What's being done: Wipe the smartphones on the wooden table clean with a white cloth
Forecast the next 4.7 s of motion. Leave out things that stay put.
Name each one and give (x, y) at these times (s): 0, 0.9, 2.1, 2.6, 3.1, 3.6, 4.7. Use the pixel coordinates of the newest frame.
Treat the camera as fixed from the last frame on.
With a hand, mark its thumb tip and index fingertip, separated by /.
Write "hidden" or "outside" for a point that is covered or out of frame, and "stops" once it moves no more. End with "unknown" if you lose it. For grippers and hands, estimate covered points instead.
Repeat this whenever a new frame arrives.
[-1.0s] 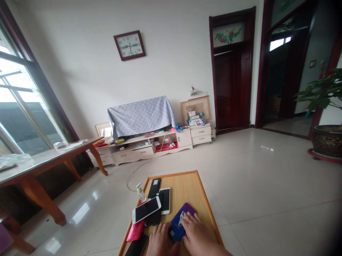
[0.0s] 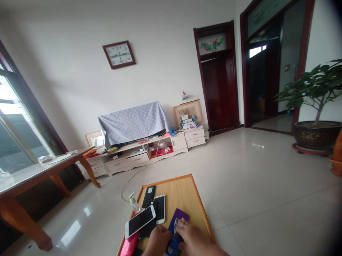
blue-purple smartphone: (177, 230) (177, 234) (173, 241) (174, 237) (174, 239) (171, 244) (168, 240)
small white cloth: (176, 225) hidden (187, 222) (186, 224) (184, 228) (173, 232) (167, 243)
left hand: (172, 235)/(166, 236) (167, 231)/(165, 228) (171, 235)/(169, 230) (177, 249)/(166, 230) (179, 251)/(167, 231) (172, 237)/(171, 245) outside/(160, 242)
right hand: (182, 247)/(174, 228) (183, 234)/(181, 240) (183, 222)/(189, 231) (184, 225)/(185, 230) (183, 222)/(187, 230) (173, 232)/(174, 236) outside/(163, 244)

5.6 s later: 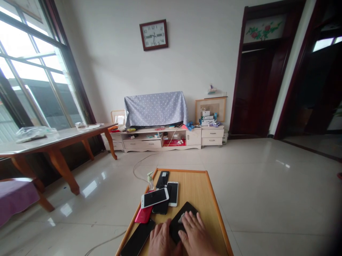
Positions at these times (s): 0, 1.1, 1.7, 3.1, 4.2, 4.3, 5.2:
small white cloth: (182, 218) (171, 223) (180, 208) (184, 215) (170, 238) (176, 229) (171, 238)
left hand: (174, 245)/(170, 220) (170, 241)/(166, 220) (172, 242)/(166, 219) (172, 242)/(166, 220) (167, 242)/(167, 224) stops
right hand: (179, 233)/(180, 218) (174, 230)/(170, 221) (181, 215)/(179, 206) (183, 225)/(183, 214) (172, 245)/(168, 234) (177, 237)/(175, 226) (174, 245)/(172, 231)

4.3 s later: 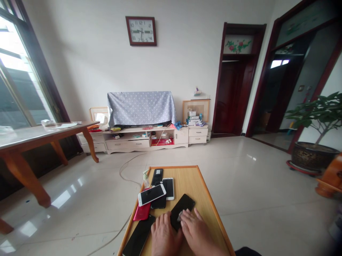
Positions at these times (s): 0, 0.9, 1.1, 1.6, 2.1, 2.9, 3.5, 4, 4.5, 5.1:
small white cloth: (180, 216) (177, 224) (185, 207) (185, 202) (182, 200) (170, 210) (170, 208) (179, 220) (180, 210) (184, 198)
right hand: (183, 221)/(178, 214) (180, 229)/(176, 219) (187, 214)/(183, 208) (185, 209)/(183, 203) (182, 207)/(181, 201) (172, 217)/(167, 213) (171, 217)/(167, 209) (184, 226)/(178, 218) (184, 216)/(179, 209) (185, 204)/(182, 198)

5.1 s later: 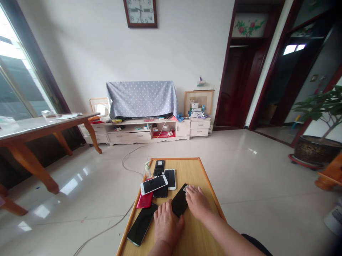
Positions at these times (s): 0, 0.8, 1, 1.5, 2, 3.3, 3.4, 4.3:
small white cloth: (186, 188) (174, 196) (182, 187) (186, 188) (188, 194) (172, 200) (176, 192) (182, 202)
right hand: (187, 194)/(184, 188) (178, 200)/(173, 194) (182, 192)/(180, 187) (186, 194)/(185, 189) (189, 202)/(186, 195) (175, 204)/(170, 198) (179, 197)/(174, 193) (186, 209)/(182, 200)

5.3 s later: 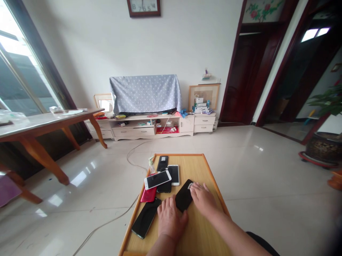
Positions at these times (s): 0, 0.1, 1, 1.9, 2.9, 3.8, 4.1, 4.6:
blue-purple smartphone: (184, 196) (185, 196) (184, 198) (188, 195) (187, 193) (187, 194) (186, 194) (191, 193)
small white cloth: (190, 186) (190, 187) (184, 184) (184, 199) (177, 196) (183, 202) (192, 183) (197, 202)
right hand: (192, 190)/(188, 187) (190, 192)/(187, 188) (185, 185)/(182, 183) (188, 205)/(183, 198) (178, 202)/(173, 197) (188, 210)/(181, 201) (194, 189)/(191, 183) (202, 205)/(198, 207)

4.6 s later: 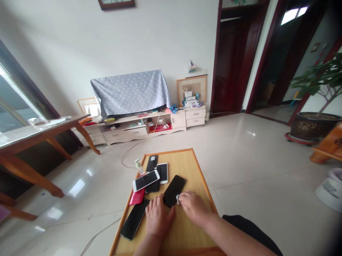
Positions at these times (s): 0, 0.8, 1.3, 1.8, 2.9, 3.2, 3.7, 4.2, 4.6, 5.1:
blue-purple smartphone: (174, 191) (180, 191) (173, 183) (185, 185) (184, 187) (185, 189) (187, 190) (187, 189) (184, 184) (185, 167)
small white cloth: (178, 199) (192, 191) (189, 191) (179, 195) (187, 194) (194, 178) (195, 178) (198, 179) (192, 188) (198, 181)
left hand: (171, 206)/(164, 195) (178, 206)/(172, 202) (168, 194)/(166, 197) (182, 199)/(183, 203) (183, 201)/(184, 204) (182, 200)/(182, 204) (183, 200)/(182, 203) (183, 200)/(181, 201) (182, 194)/(181, 195) (183, 176)/(183, 178)
right hand: (183, 201)/(179, 204) (195, 192)/(194, 194) (193, 191)/(194, 194) (185, 196)/(181, 196) (192, 193)/(191, 197) (197, 181)/(196, 183) (197, 179)/(197, 182) (198, 176)/(197, 178) (193, 185)/(194, 188) (198, 175)/(199, 179)

